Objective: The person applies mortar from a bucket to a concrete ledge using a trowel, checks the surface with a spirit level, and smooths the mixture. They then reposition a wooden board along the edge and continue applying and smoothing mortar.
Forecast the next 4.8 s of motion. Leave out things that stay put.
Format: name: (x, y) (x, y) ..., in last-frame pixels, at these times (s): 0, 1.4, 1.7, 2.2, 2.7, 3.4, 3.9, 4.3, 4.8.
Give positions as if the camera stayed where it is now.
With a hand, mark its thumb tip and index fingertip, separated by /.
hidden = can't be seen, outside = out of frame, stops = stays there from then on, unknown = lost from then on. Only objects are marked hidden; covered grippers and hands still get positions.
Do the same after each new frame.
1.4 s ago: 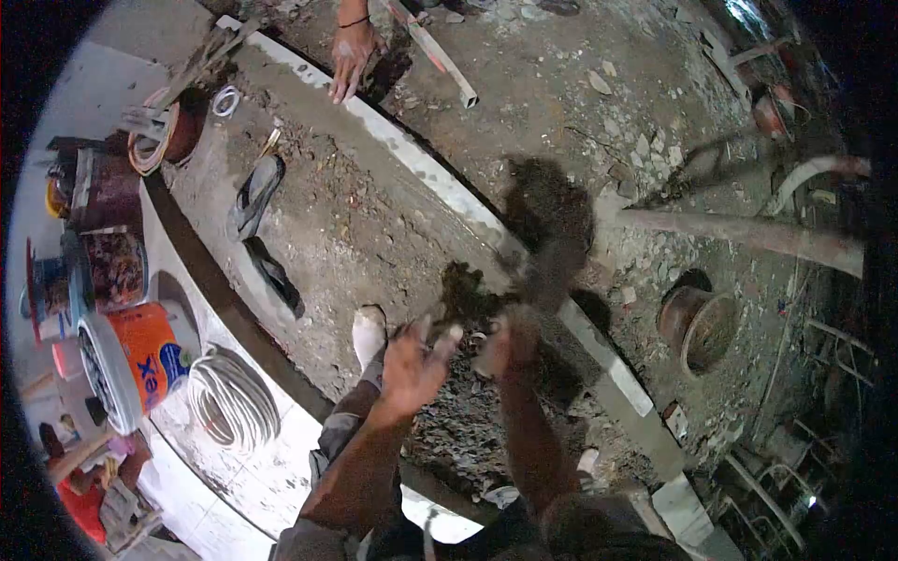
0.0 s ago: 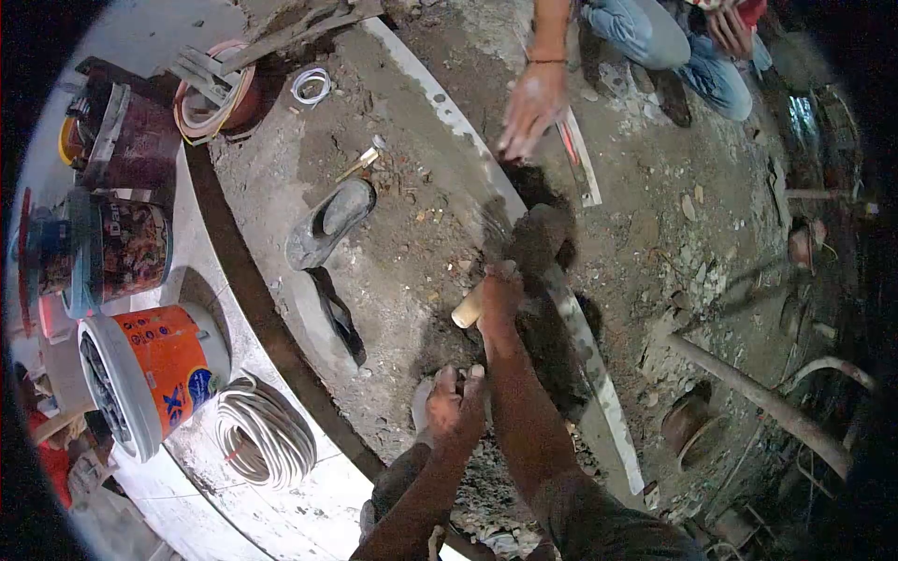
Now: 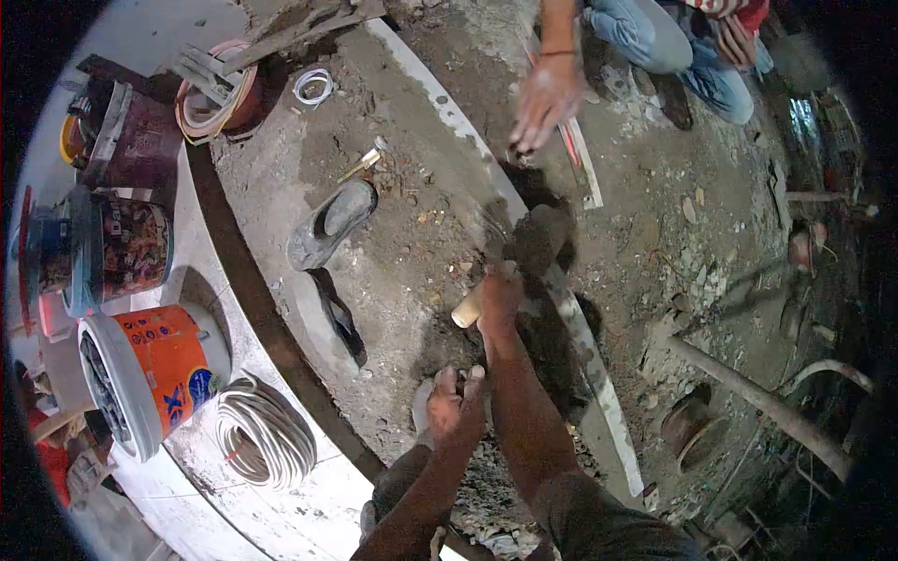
wooden-handled trowel: (516, 264) (520, 273) (418, 241) (582, 399) (710, 429) stops
left hand: (476, 372)/(465, 381) (419, 359)/(419, 345) (455, 390)/(439, 362) (598, 480)/(583, 445) (605, 487)/(596, 467) (568, 511)/(562, 491) (567, 511)/(554, 489) (608, 501)/(605, 472) (608, 411)/(605, 391)
right hand: (488, 264)/(495, 269) (501, 266)/(504, 267) (419, 281)/(417, 276) (596, 467)/(594, 449) (701, 460)/(690, 454) (638, 422)/(645, 410) (630, 428)/(637, 418) (634, 426)/(640, 421) (649, 432)/(653, 431)

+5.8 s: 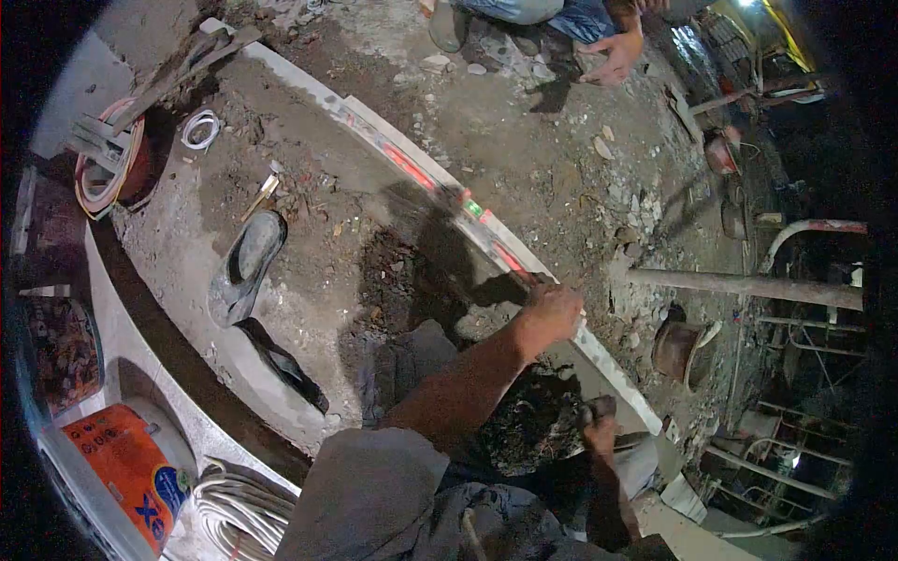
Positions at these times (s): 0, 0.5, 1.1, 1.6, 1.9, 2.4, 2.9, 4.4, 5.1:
spirit level with red markings: (470, 208) (474, 209) (474, 209) (474, 210) (473, 211) (478, 211) (472, 208) (430, 190) (430, 190)
long white straightedge board: (488, 244) (488, 244) (488, 244) (488, 244) (488, 244) (488, 244) (488, 244) (493, 277) (506, 271)
left hand: (568, 323)/(568, 314) (571, 319)/(568, 308) (568, 311)/(564, 302) (568, 313)/(565, 305) (573, 312)/(560, 298) (561, 297)/(550, 282) (564, 301)/(551, 288) (614, 397)/(615, 377) (630, 392)/(631, 375)
right hand: (590, 411)/(595, 408) (549, 426)/(552, 418) (549, 418)/(553, 413) (545, 419)/(551, 415) (545, 416)/(549, 411) (554, 397)/(557, 389) (598, 381)/(599, 364) (651, 430)/(655, 416) (649, 423)/(652, 414)

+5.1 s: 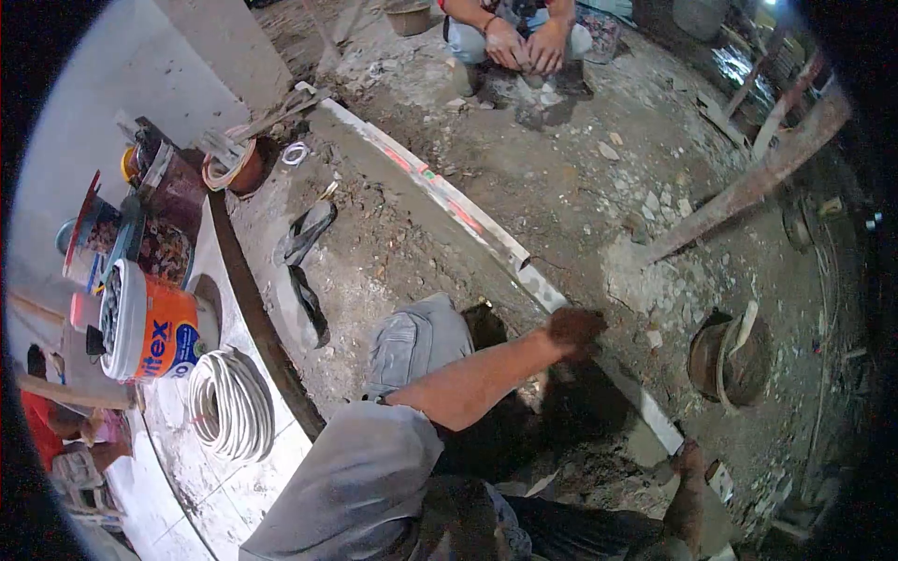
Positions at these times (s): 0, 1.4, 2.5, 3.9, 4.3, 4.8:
long white straightedge board: (530, 279) (530, 280) (529, 279) (531, 283) (532, 284) (558, 313)
left hand: (592, 350)/(596, 330) (591, 342)/(595, 322) (594, 341)/(593, 321) (581, 338)/(579, 331) (586, 352)/(598, 323) (613, 398)/(646, 370)

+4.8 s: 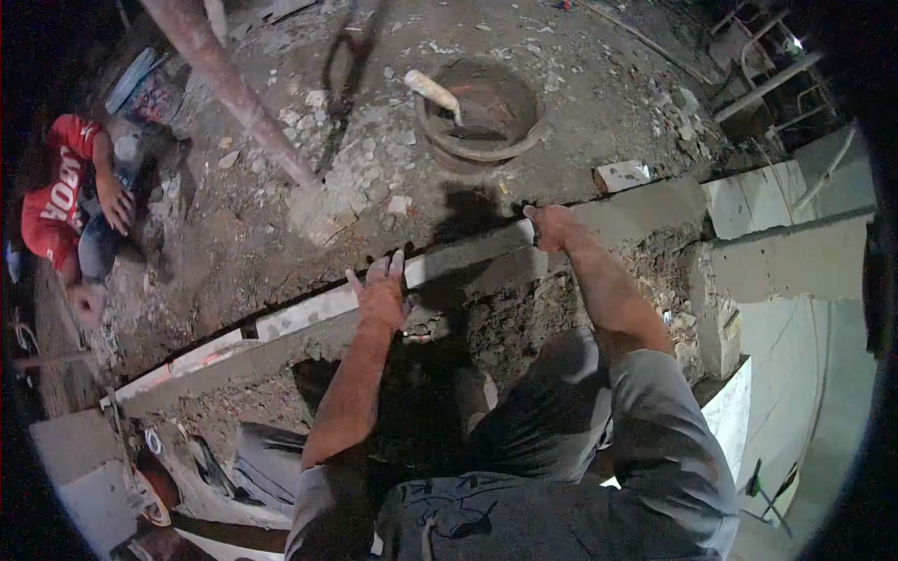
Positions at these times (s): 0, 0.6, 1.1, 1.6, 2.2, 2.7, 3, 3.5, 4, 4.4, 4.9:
long white straightedge board: (312, 311) (372, 292) (346, 299) (347, 301) (348, 300) (351, 298) (353, 296) (350, 297) (347, 298) (349, 298) (362, 292)
left hand: (410, 300)/(395, 252) (422, 292)/(405, 255) (416, 291)/(400, 255) (426, 292)/(404, 255) (426, 293)/(403, 258) (423, 289)/(401, 259) (416, 291)/(396, 264) (421, 291)/(404, 256) (420, 292)/(404, 258) (421, 294)/(405, 258) (452, 274)/(449, 234)
right hand: (543, 233)/(535, 219) (555, 241)/(550, 224) (593, 308)/(599, 300) (567, 286)/(575, 280) (573, 226)/(578, 224) (559, 224)/(562, 219) (557, 222)/(559, 218) (550, 223)/(549, 217) (553, 226)/(552, 221) (561, 225)/(560, 222) (553, 227)/(552, 226)

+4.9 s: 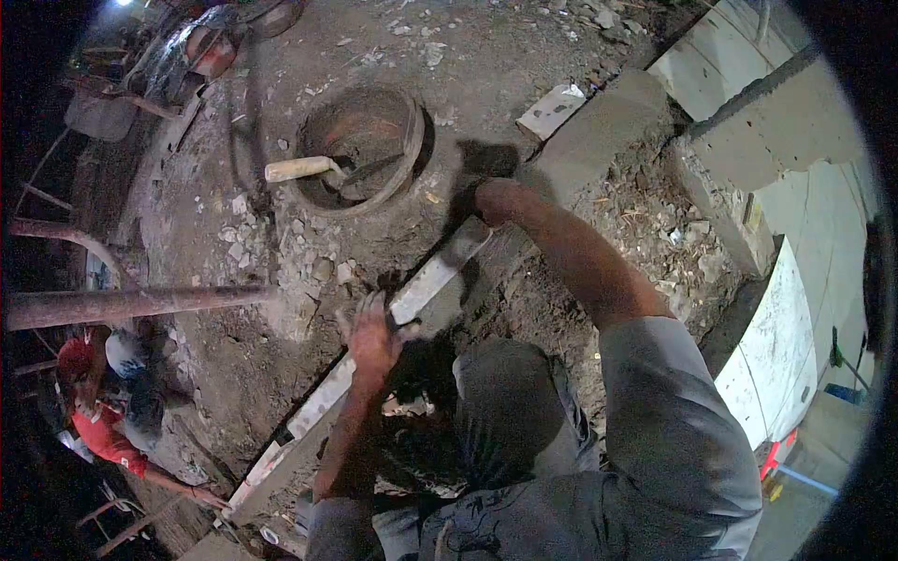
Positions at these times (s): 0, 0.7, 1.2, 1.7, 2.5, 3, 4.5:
long white straightedge board: (337, 381) (353, 362) (355, 360) (353, 363) (353, 366) (354, 363) (319, 396)
left hand: (403, 330)/(380, 297) (432, 303)/(407, 273) (432, 304)/(408, 278) (432, 306)/(409, 279) (433, 305)/(410, 278) (429, 306)/(407, 275) (135, 317)/(112, 332)
right hand: (498, 213)/(499, 210) (491, 219)/(489, 212) (489, 224)/(492, 217) (486, 226)/(489, 221) (490, 231)/(495, 231) (498, 226)/(501, 226) (402, 197)/(410, 185)

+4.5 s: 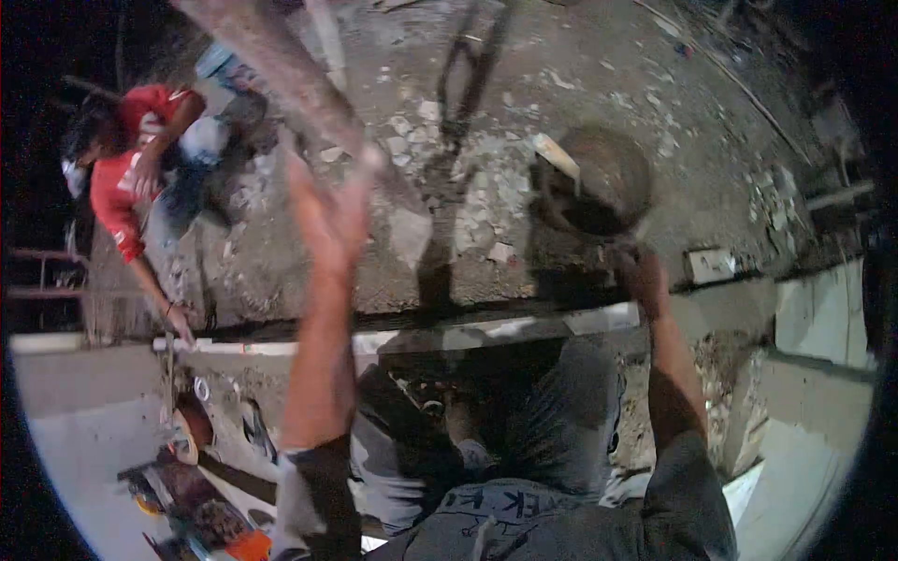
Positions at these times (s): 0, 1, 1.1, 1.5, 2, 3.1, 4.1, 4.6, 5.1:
wooden-handled trowel: (572, 171) (643, 199) (640, 183) (617, 178) (613, 186) (635, 286) (636, 278) (609, 298) (634, 283)
left hand: (383, 162)/(303, 136) (306, 44)/(275, 54) (305, 40)/(274, 51) (296, 53)/(286, 56) (261, 100)/(249, 108) (281, 79)/(259, 60) (315, 37)/(270, 53) (311, 39)/(270, 52) (311, 40)/(264, 55)
right hand: (622, 261)/(628, 255) (638, 205)/(625, 190) (647, 193)/(637, 183) (625, 183)/(624, 174) (619, 196)/(609, 188) (669, 300)/(666, 286) (654, 317)/(657, 312) (624, 331)/(625, 326) (658, 324)/(660, 308)

